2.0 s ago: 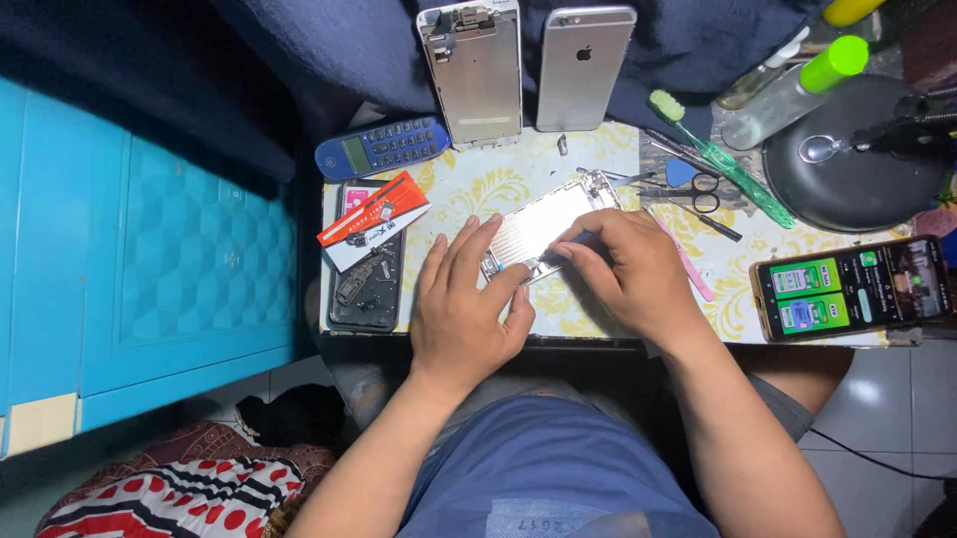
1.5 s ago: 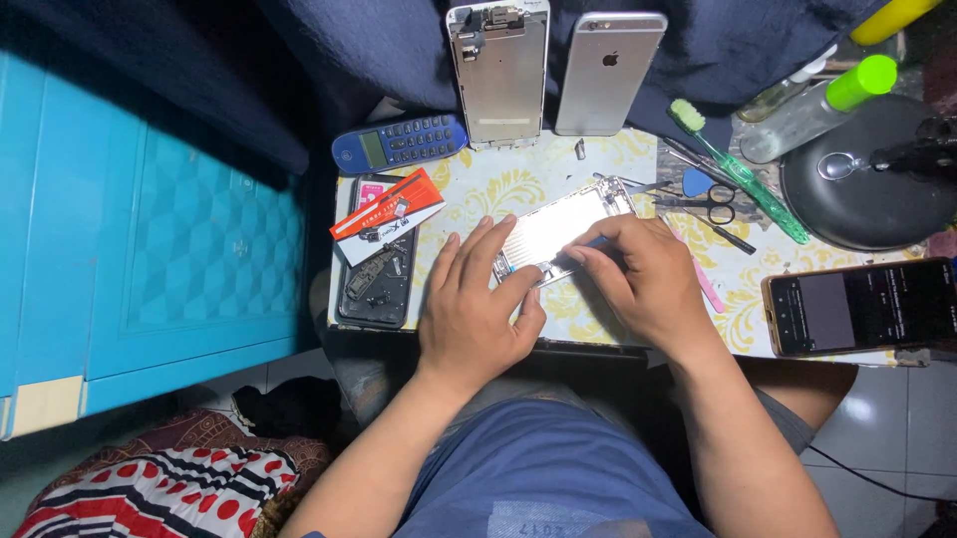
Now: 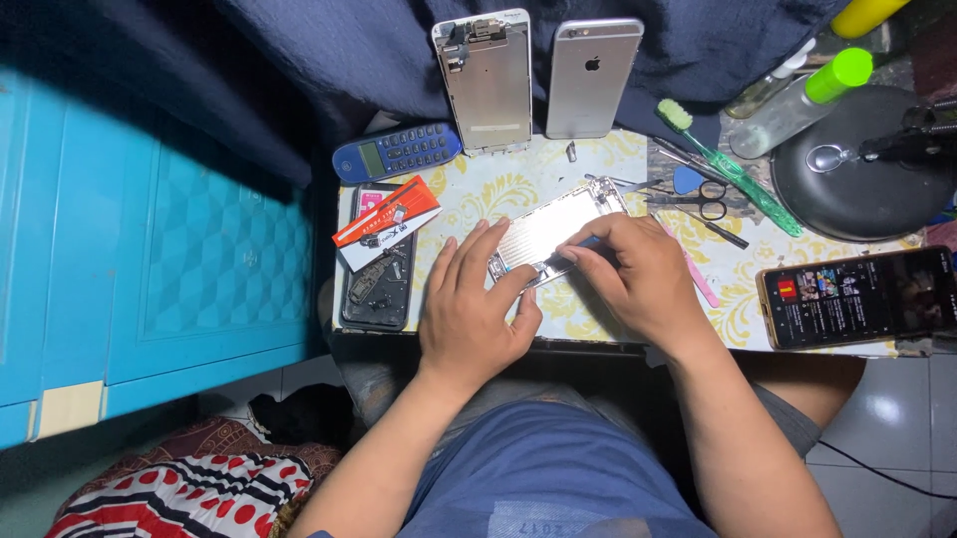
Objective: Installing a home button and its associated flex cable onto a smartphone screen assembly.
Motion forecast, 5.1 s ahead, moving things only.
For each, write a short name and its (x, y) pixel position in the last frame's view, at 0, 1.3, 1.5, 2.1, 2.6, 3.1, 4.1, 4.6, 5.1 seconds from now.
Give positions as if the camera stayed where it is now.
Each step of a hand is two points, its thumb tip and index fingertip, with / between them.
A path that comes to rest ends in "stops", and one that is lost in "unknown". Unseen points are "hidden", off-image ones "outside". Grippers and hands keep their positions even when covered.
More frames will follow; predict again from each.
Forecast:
blue plastic pry tool: (586, 244) (590, 238) (594, 236) (587, 249) (586, 244) (583, 247) (573, 275) stops
right hand: (568, 247)/(573, 240) (571, 247)/(578, 238) (572, 242)/(580, 235) (569, 248)/(575, 243) (569, 245)/(578, 238) (565, 248)/(565, 239) (586, 278)/(594, 275) (588, 275)/(592, 275) (585, 279)/(584, 277)

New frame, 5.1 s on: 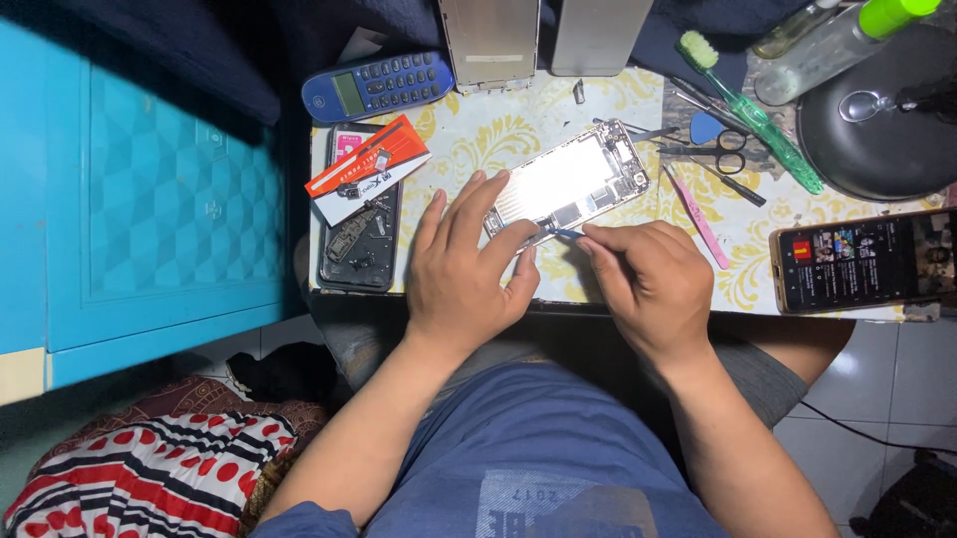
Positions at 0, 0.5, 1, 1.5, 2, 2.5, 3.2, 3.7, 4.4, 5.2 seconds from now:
opened smartphone chassis: (565, 184) (563, 184) (562, 190) (556, 188) (548, 181) (551, 177) (553, 178) (549, 174) (539, 178) (541, 192)
blue plastic pry tool: (570, 235) (630, 218) (682, 207) (682, 207) (682, 207) (682, 207) (682, 207) (682, 207) (682, 207) hidden
small black screwdriver: (739, 188) (739, 188) (746, 193) (751, 205) (548, 208) (533, 213) (513, 224) (513, 223) (511, 214) (626, 177)
left hand: (527, 245)/(532, 230) (528, 245)/(531, 230) (526, 245)/(523, 224) (523, 244)/(522, 237) (523, 266)/(530, 246) (529, 269)/(528, 245) (524, 271)/(520, 259) (524, 271)/(516, 266) (525, 270)/(525, 253) (531, 240)/(519, 211)
right hand: (589, 236)/(587, 234) (651, 239)/(644, 229) (748, 202)/(756, 185) (721, 196)/(739, 185) (543, 206)/(565, 178) (552, 216)/(560, 193) (532, 225)/(533, 209) (516, 225)/(524, 206) (531, 209)/(536, 184) (605, 179)/(631, 170)

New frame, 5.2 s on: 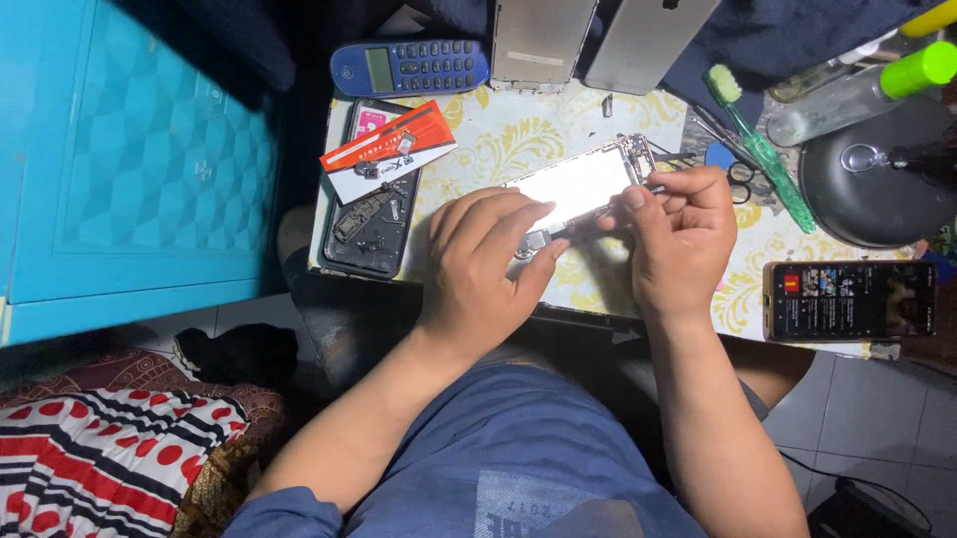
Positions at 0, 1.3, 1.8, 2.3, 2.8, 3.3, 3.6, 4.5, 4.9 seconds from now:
small black screwdriver: (659, 191) hidden hidden (723, 206) stops
pink tweezers: (715, 224) (715, 224) (700, 200) (720, 203) (653, 246) (616, 260) (591, 239) (581, 232) (577, 223)
left hand: (558, 241)/(551, 211) (549, 258)/(530, 234) (557, 259)/(564, 235) (551, 260)/(562, 248) (548, 260)/(561, 241) (550, 260)/(558, 243) (548, 259)/(560, 242) (541, 262)/(558, 251) (538, 264)/(553, 254)
right hand: (629, 191)/(653, 185) (680, 234)/(695, 234) (710, 214)/(715, 212) (739, 195)/(729, 186) (656, 249)/(654, 236) (612, 277)/(634, 263) (611, 238)/(618, 240) (605, 234)/(605, 234) (615, 235)/(592, 226)

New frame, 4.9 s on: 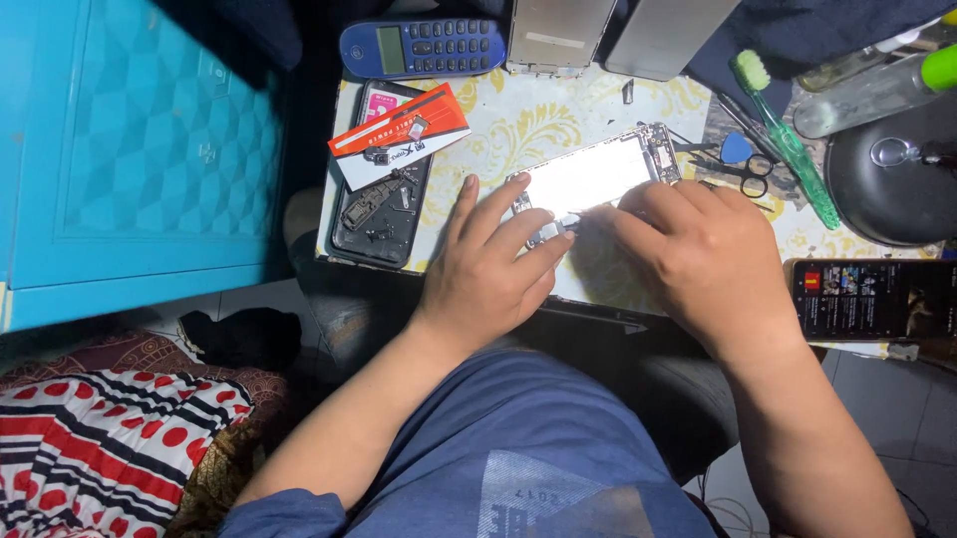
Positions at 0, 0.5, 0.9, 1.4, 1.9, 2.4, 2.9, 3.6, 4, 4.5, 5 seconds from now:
pink tweezers: (601, 214) (614, 203) (612, 196) (612, 201) (609, 203) (607, 203) (606, 204) (606, 201) (607, 203) (666, 182) (661, 197)
left hand: (550, 254)/(567, 245) (552, 253)/(568, 243) (555, 253)/(566, 234) (601, 284)/(579, 235) (598, 283)/(580, 235) (599, 283)/(579, 235) (598, 285)/(578, 234) (600, 284)/(579, 235) (598, 279)/(578, 234) (598, 280)/(582, 219) (563, 246)/(561, 207)
right hand: (630, 225)/(607, 216) (619, 198)/(635, 203) (611, 205)/(631, 183) (618, 200)/(620, 191) (616, 206)/(619, 192) (618, 200)/(619, 193) (616, 202)/(613, 196) (616, 201)/(617, 191) (615, 202)/(614, 192) (690, 173)/(675, 190) (669, 207)/(670, 186)

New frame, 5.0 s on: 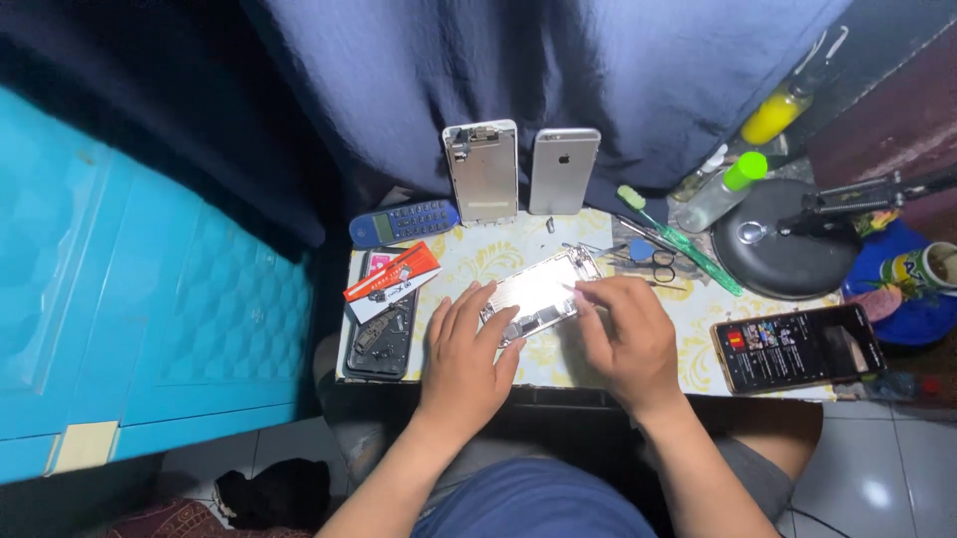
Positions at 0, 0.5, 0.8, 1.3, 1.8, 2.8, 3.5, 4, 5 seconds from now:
opened smartphone chassis: (538, 294) (530, 293) (530, 314) (519, 315) (513, 315) (516, 306) (513, 305) stops
pink tweezers: (576, 291) (561, 299) (556, 311) (534, 318) stops
left hand: (519, 339)/(513, 311) (514, 345)/(506, 320) (526, 353)/(506, 324) (551, 395)/(527, 341) (552, 403)/(521, 343) (556, 398)/(525, 333) stops
right hand: (582, 297)/(578, 283) (566, 308)/(564, 299) (561, 316)/(559, 305) (545, 321)/(538, 312) (540, 319)/(538, 313) (538, 321)/(543, 312) (532, 320)/(539, 312) stops

